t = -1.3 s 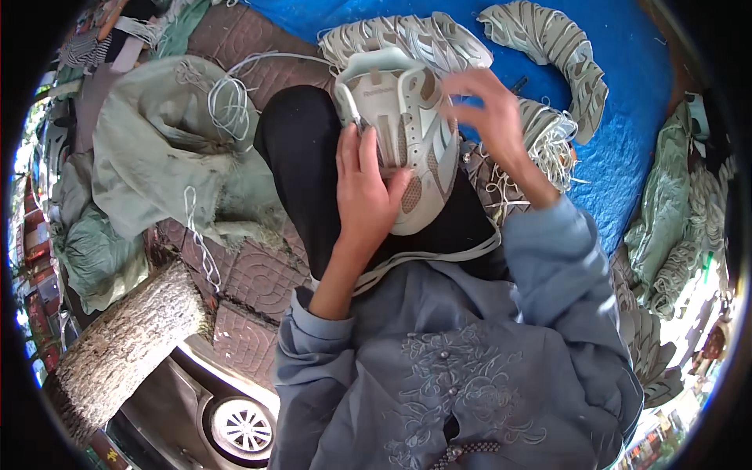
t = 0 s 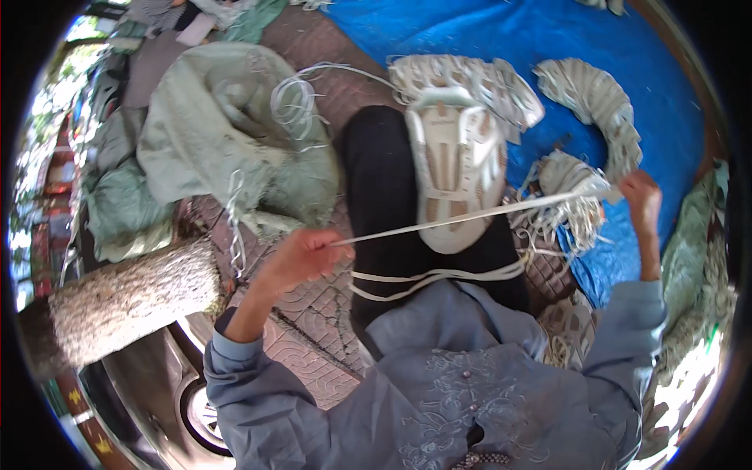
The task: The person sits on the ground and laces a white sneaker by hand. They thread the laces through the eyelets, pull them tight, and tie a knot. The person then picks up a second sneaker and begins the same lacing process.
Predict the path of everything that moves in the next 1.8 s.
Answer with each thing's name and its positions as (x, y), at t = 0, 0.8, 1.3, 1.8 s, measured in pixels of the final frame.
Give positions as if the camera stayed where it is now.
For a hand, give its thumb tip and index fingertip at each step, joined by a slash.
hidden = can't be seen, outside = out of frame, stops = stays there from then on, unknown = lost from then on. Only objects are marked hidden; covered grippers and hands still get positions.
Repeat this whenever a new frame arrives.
white shoelace: (472, 216) (451, 147) (462, 162) (475, 173)
left hand: (348, 250)/(349, 259) (308, 125)/(324, 145) (443, 172)/(441, 191) (445, 169)/(468, 185)
right hand: (625, 185)/(629, 190) (647, 181)/(648, 172) (487, 162)/(476, 160) (499, 195)/(495, 176)

